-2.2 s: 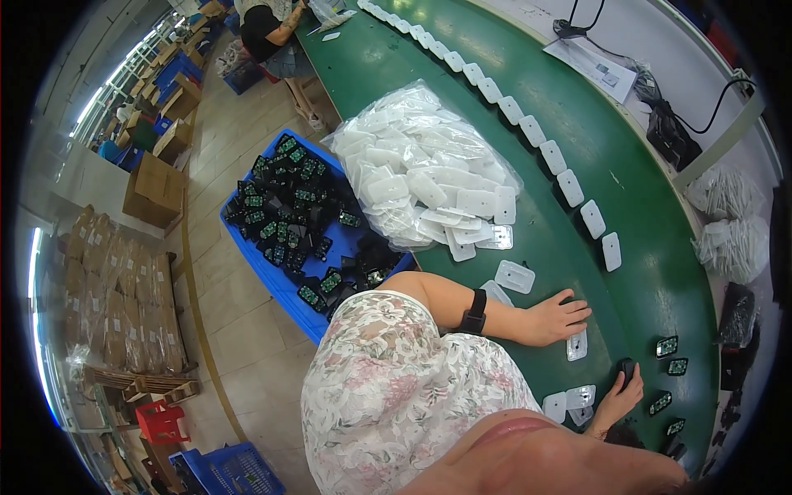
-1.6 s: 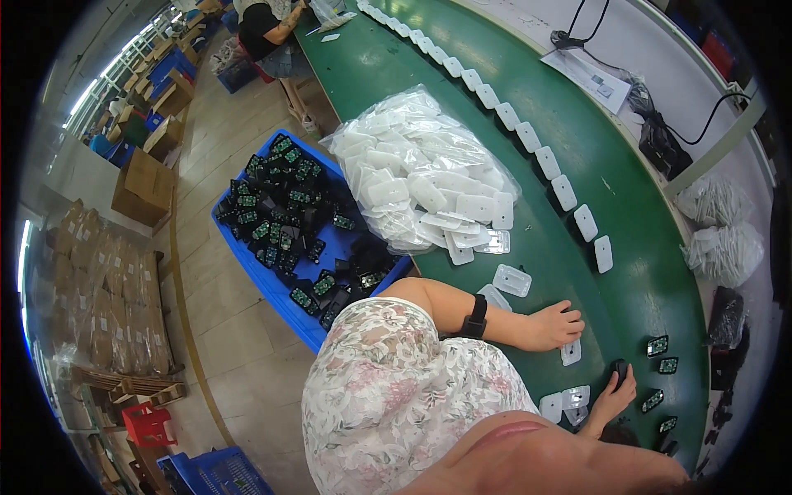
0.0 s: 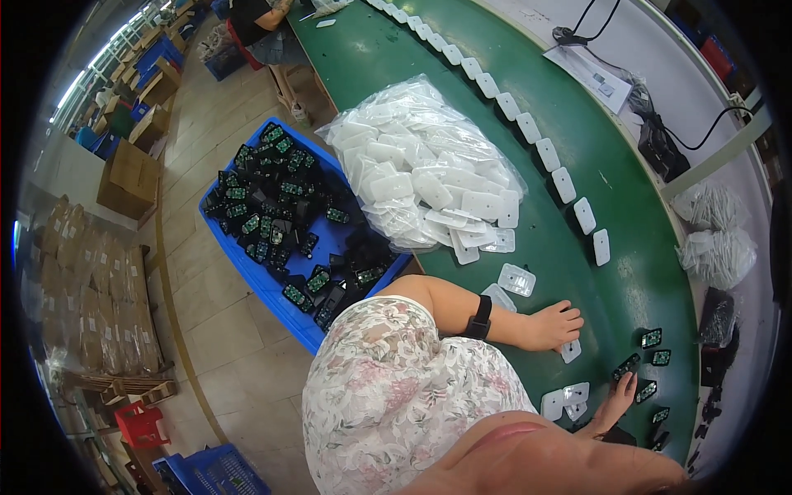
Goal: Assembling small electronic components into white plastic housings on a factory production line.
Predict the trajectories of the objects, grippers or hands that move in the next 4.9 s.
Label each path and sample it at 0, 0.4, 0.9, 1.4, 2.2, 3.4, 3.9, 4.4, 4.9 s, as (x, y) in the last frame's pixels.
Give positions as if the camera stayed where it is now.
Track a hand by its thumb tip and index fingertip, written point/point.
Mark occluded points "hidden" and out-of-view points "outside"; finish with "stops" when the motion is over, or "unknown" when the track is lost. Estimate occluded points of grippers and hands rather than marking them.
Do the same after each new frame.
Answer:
black housing with circuit board: (626, 366) (584, 343) (589, 336) (608, 319) (605, 344) (574, 344) (605, 323) (599, 275) (596, 270)
white plastic cover: (570, 350) (570, 350) (570, 350) (570, 350) (570, 350) hidden (589, 332) (598, 266) (600, 264)
left hand: (556, 349)/(570, 332) (578, 357)/(601, 320) (585, 344)/(597, 315) (567, 345)/(588, 315) (551, 339)/(574, 329) (543, 333)/(572, 324) (577, 332)/(574, 326) (549, 312)/(566, 294) (521, 280)/(536, 261)
right hand: (626, 373)/(630, 365) (591, 354)/(593, 336) (601, 344)/(595, 327) (618, 326)/(613, 311) (607, 354)/(612, 340) (565, 349)/(581, 332) (589, 331)/(602, 321) (598, 266)/(606, 255) (602, 258)/(602, 258)

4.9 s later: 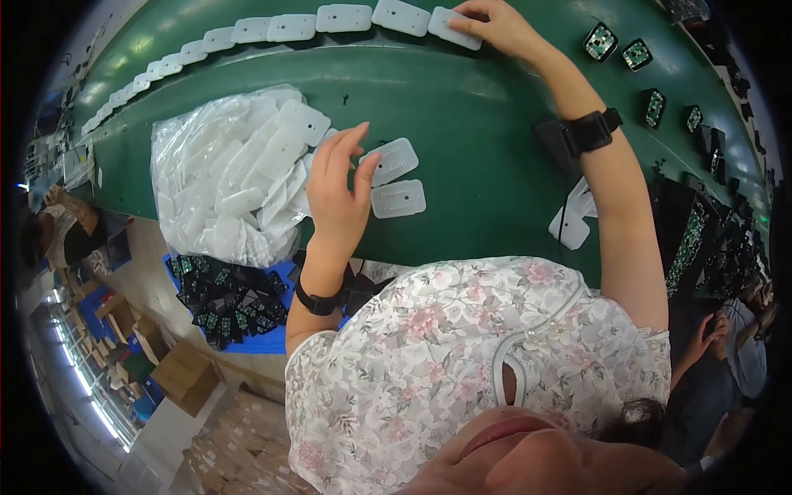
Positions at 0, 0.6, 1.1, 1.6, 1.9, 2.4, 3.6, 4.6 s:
black housing with circuit board: (454, 42) (384, 23) stops
white plastic cover: (455, 27) (407, 18) stops
black housing with circuit board: (600, 42) (600, 42) (607, 58) (613, 100) (619, 152) (546, 136) (601, 114) (494, 113)
white plastic cover: (569, 169) (569, 169) (564, 176) hidden hidden hidden (500, 108) hidden
left hand: (379, 159)/(366, 130) (412, 165)/(414, 128) (556, 183)/(582, 172) (550, 136)/(560, 112) (541, 127)/(549, 95) (465, 101)/(474, 80) (475, 116)/(498, 82) (438, 104)/(474, 84)
right hand: (452, 20)/(455, 17) (582, 14)/(589, 11) (576, 27)/(586, 19) (603, 75)/(614, 58) (613, 104)/(621, 86) (482, 95)/(496, 72) (541, 96)/(561, 79) (492, 107)/(486, 88)

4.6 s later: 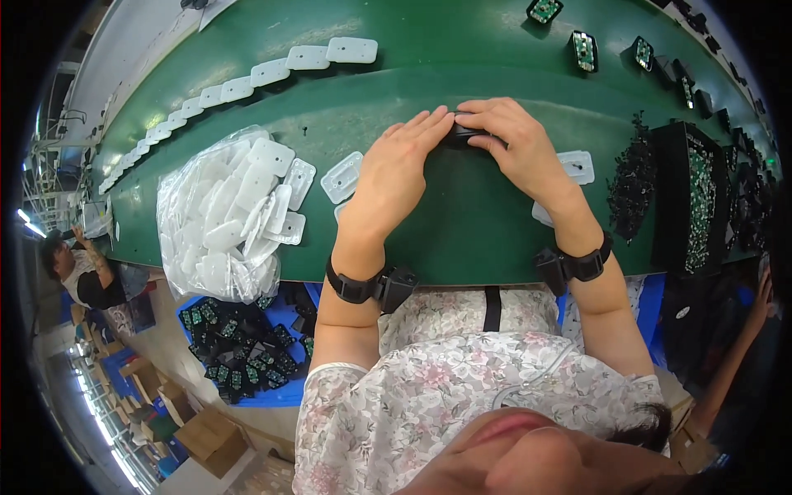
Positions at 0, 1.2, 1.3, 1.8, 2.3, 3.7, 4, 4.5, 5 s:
black housing with circuit board: (463, 130) (471, 93) (476, 88) (436, 57) (391, 58) (361, 68) stops
white plastic cover: hidden (479, 119) (483, 116) (431, 46) (388, 44) (355, 55) stops
black housing with circuit board: (543, 10) (543, 10) (543, 10) (543, 10) (543, 10) (599, 85) (609, 110) (515, 107) (481, 128)
white plastic cover: (573, 167) (573, 167) (573, 167) (573, 167) (573, 167) (573, 167) (555, 154) (482, 122) (476, 140)
left hand: (413, 147)/(448, 112) (457, 126)/(462, 114) (461, 124)/(470, 115) (455, 121)/(445, 90) (468, 121)/(466, 96) (528, 202)/(543, 169) (542, 162)/(547, 133) (453, 126)/(464, 93) (436, 140)/(467, 112)
right hand: (478, 136)/(464, 115) (480, 115)/(479, 83) (482, 115)/(483, 82) (435, 42)/(428, 22) (379, 40)/(380, 36) (595, 89)/(611, 69) (625, 119)/(623, 97) (527, 115)/(525, 89) (495, 134)/(487, 111)

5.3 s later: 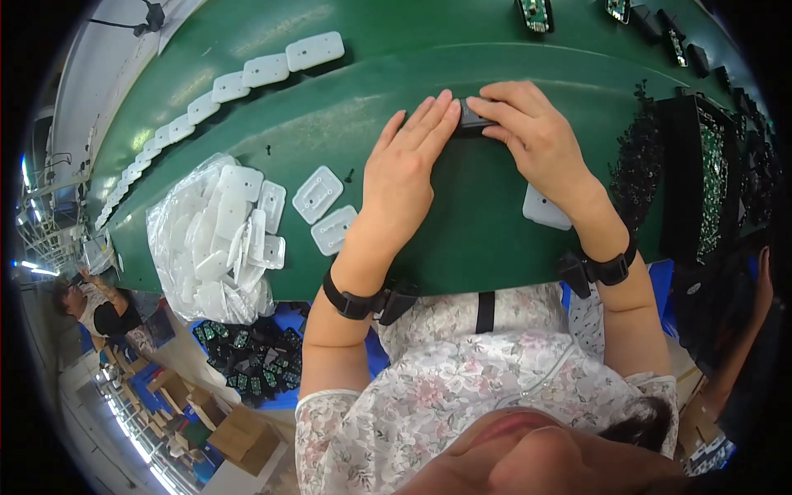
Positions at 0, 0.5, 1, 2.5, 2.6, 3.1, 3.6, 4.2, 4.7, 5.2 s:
black housing with circuit board: (474, 115) (474, 89) (455, 50) (353, 53) stops
white plastic cover: (476, 126) (485, 110) (455, 90) (336, 44) stops
black housing with circuit board: (535, 12) (535, 12) (535, 12) (535, 12) (535, 12) (535, 12) (535, 12) (546, 66) (558, 85) (456, 135)
white plastic cover: (547, 208) (547, 208) (547, 208) (547, 208) (547, 208) (551, 189) (450, 110) (475, 140) (461, 158) (441, 141)
left hand: (421, 149)/(455, 105) (465, 117)/(453, 95) (451, 97)/(462, 87) (455, 115)/(447, 102) (451, 113)/(444, 99) (517, 194)/(538, 161) (429, 110)/(427, 92) (466, 146)/(479, 110) (441, 144)/(483, 106) (429, 128)/(455, 85)
right hand: (493, 128)/(475, 103) (499, 87)/(490, 58) (457, 81)/(452, 32) (563, 23)/(563, 5) (577, 112)/(575, 78) (547, 194)/(551, 161) outside (555, 67)/(551, 39) (564, 91)/(564, 58) (503, 127)/(484, 93)

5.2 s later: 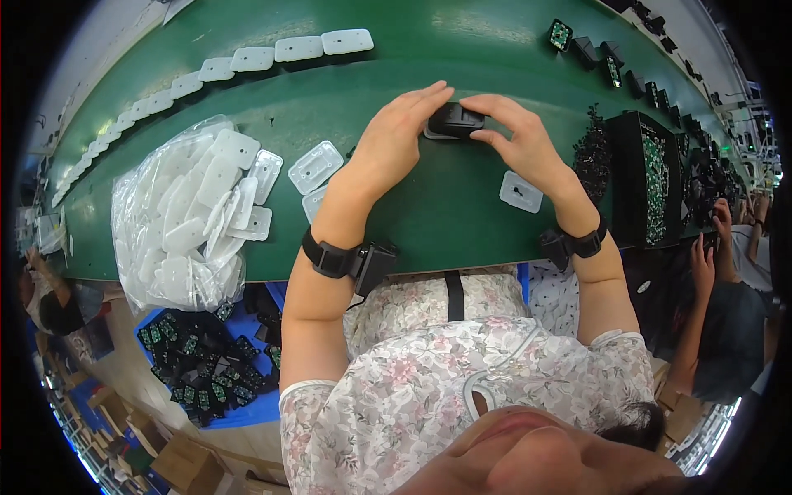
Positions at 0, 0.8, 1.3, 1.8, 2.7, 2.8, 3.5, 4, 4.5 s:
black housing with circuit board: (455, 120) (452, 118) (436, 81) (400, 21) (392, 38) stops
white plastic cover: (436, 130) (446, 109) (453, 95) (418, 35) (393, 23) stops
black housing with circuit board: (559, 35) (559, 35) (559, 35) (559, 35) (559, 35) (559, 35) (538, 34) (522, 26) (512, 108)
white plastic cover: (521, 192) (521, 192) (521, 192) (521, 192) (521, 192) (521, 192) (527, 198) (485, 150) hidden
left hand: (417, 126)/(446, 90) (421, 145)/(440, 111) (444, 109)/(433, 96) (439, 104)/(417, 86) (453, 126)/(441, 101) (454, 128)/(443, 104) (508, 213)/(536, 177) (481, 146)/(491, 110) (452, 162)/(473, 147)
right hand: (481, 131)/(469, 100) (485, 130)/(454, 106) (467, 89)/(456, 70) (428, 37)/(417, 11) (407, 15)/(406, 10) (453, 6)/(453, 2) (540, 34)/(552, 33) (528, 25)/(534, 18) (519, 121)/(524, 97)

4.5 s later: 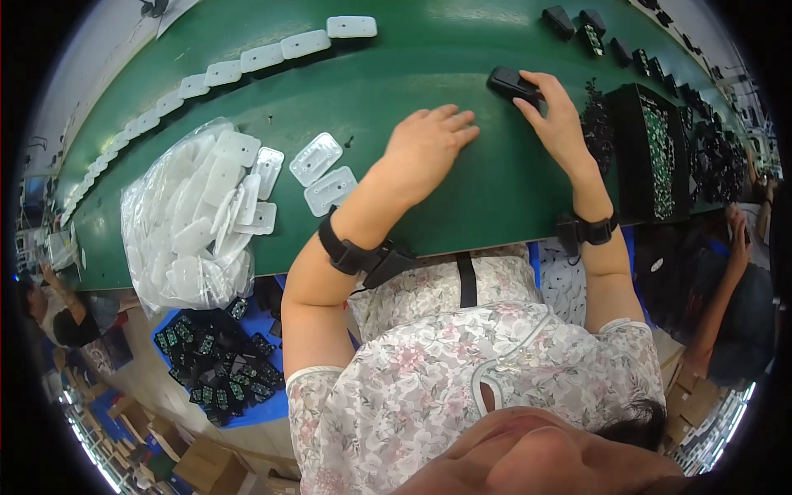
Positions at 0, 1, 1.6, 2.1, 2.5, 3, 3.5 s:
black housing with circuit board: (512, 85) (453, 125) (450, 124) (437, 74) (395, 11) (390, 25) (386, 26)
white plastic cover: hidden hidden hidden (452, 92) (410, 24) (388, 15) (387, 10)
left hand: (452, 144)/(474, 128) (402, 138)/(437, 110) (418, 145)/(435, 113) (448, 104)/(440, 112) (455, 112)/(438, 101) (467, 121)/(454, 115) (455, 122)/(448, 115)
right hand: (522, 99)/(525, 73) (475, 136)/(465, 109) (474, 129)/(456, 101) (457, 88)/(454, 57) (417, 21)/outside (387, 8)/(387, 7) outside

